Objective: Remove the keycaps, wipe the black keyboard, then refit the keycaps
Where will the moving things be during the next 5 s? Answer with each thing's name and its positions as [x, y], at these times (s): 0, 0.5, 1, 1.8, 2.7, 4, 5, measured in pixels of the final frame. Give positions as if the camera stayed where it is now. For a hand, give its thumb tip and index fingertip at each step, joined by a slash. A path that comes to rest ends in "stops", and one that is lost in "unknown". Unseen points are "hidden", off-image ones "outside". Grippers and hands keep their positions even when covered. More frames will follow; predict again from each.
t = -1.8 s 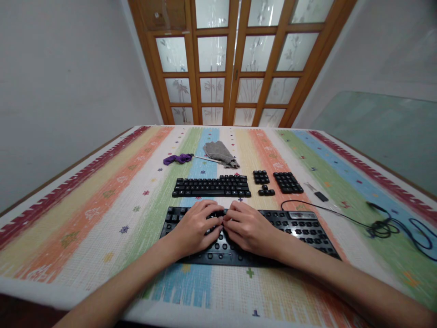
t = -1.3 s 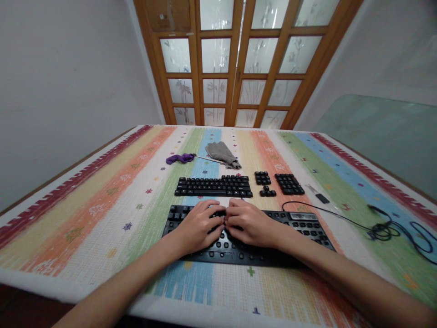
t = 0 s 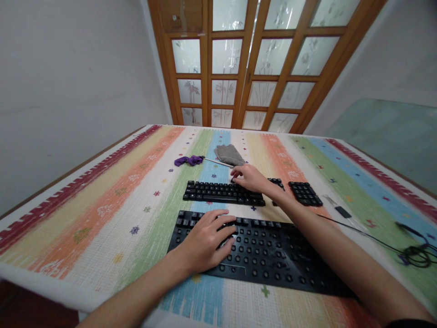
black keycap: [233, 178] [243, 219] [241, 225] hidden hidden hidden hidden
black keycap: hidden hidden hidden hidden [242, 184] [235, 175] [247, 226]
left hand: [233, 239]/[240, 233] [234, 236]/[242, 224] [237, 235]/[245, 227] [240, 239]/[247, 233] [242, 242]/[246, 236] [235, 231]/[241, 222] [242, 236]/[247, 215]
right hand: [235, 179]/[232, 177] [249, 219]/[244, 204] [249, 231]/[239, 223] [248, 231]/[240, 227] [249, 218]/[243, 219] [234, 178]/[233, 177] [250, 228]/[247, 227]

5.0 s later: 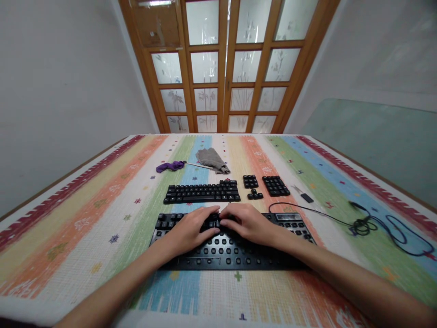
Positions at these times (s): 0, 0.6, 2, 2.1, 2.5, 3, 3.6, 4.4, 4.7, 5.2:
black keycap: hidden [221, 182] [221, 182] [221, 182] [221, 182] [221, 182] [221, 179] [227, 203] [230, 219] [229, 217]
left hand: [217, 231]/[221, 210] [220, 229]/[223, 211] [223, 230]/[230, 230] [224, 230]/[230, 231] [223, 231]/[230, 232] [223, 230]/[231, 220] [226, 244]/[231, 219] [222, 242]/[228, 227] stops
right hand: [223, 221]/[221, 221] [228, 227]/[226, 230] [234, 231]/[231, 235] [235, 232]/[232, 236] [236, 231]/[233, 237] [229, 186]/[224, 188] [223, 180]/[222, 182] [231, 202]/[229, 203] [237, 223]/[234, 226] [234, 226]/[229, 229]

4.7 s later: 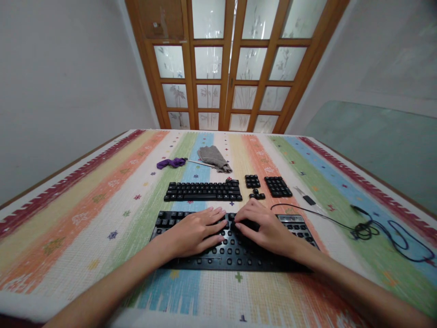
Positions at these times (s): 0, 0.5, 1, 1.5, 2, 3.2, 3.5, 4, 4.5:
black keycap: [228, 180] [228, 180] [228, 180] [228, 180] [227, 178] [244, 220] [241, 219] stops
left hand: [223, 241]/[230, 225] [223, 240]/[232, 226] [229, 237]/[235, 228] [234, 238]/[235, 228] [236, 239]/[234, 229] [238, 228]/[237, 230] [242, 235]/[233, 235] [240, 235]/[234, 235] [239, 236]/[234, 235]
right hand: [239, 224]/[236, 226] [236, 227]/[231, 229] [239, 224]/[235, 223] [240, 191]/[237, 194] [228, 179]/[227, 182] [248, 225]/[246, 222] [245, 225]/[244, 223] stops

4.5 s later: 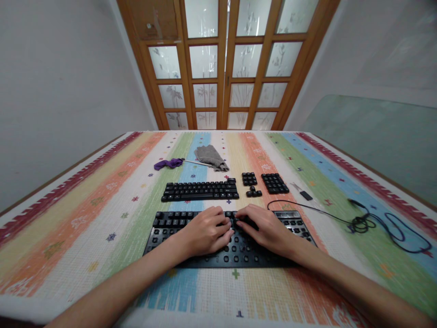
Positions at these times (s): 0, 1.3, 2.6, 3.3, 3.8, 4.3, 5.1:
black keycap: [229, 180] [229, 180] [229, 180] [235, 179] [229, 177] [234, 178] [247, 220]
left hand: [235, 234]/[231, 233] [239, 234]/[239, 229] [229, 253]/[236, 235] [239, 260]/[243, 236] [239, 258]/[243, 237] [238, 258]/[241, 232] [240, 248]/[245, 227]
right hand: [240, 223]/[237, 221] [240, 223]/[239, 224] [236, 179]/[233, 180] [241, 180]/[239, 181] [233, 178]/[233, 176] [238, 180]/[239, 179] [254, 224]/[246, 225]

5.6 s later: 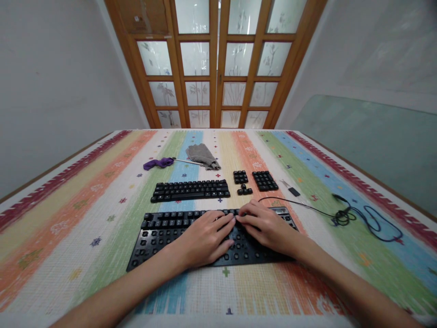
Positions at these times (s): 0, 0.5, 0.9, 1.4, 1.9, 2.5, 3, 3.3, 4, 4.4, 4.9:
wide black keycap: [223, 181] [223, 181] [223, 181] [223, 181] [223, 181] [225, 178] [235, 197] [243, 217] [238, 225] stops
left hand: [234, 244]/[238, 224] [236, 245]/[239, 225] [238, 251]/[238, 225] [235, 257]/[233, 222] [236, 259]/[236, 226] [243, 284]/[243, 271] [251, 307]/[252, 297] [247, 289]/[253, 281] [239, 258]/[241, 236] [241, 260]/[243, 233] [246, 266]/[242, 240]
right hand: [244, 223]/[237, 225] [245, 225]/[238, 229] [247, 220]/[239, 225] [231, 183]/[226, 186] [227, 181]/[224, 183] [226, 179]/[223, 180] [240, 196]/[238, 196] [250, 218]/[245, 216] [249, 228]/[238, 231] [248, 234]/[242, 238] [247, 234]/[241, 237]

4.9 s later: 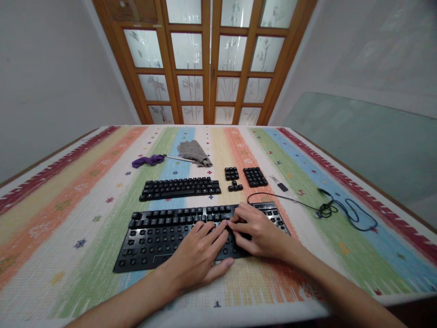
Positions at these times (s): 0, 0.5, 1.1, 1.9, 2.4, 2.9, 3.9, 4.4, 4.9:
black keycap: hidden [209, 181] [209, 181] [208, 177] [208, 173] [215, 214] [219, 222] stops
left hand: [234, 261]/[231, 235] [228, 256]/[228, 234] [226, 255]/[223, 222] [225, 257]/[222, 222] [217, 240]/[220, 215] [214, 230]/[217, 215] [219, 228]/[222, 224] stops
right hand: [235, 230]/[230, 233] [243, 215]/[236, 219] [229, 193]/[226, 197] [210, 177]/[208, 179] [210, 172]/[208, 171] [224, 213]/[221, 213] [224, 226]/[220, 228] stops

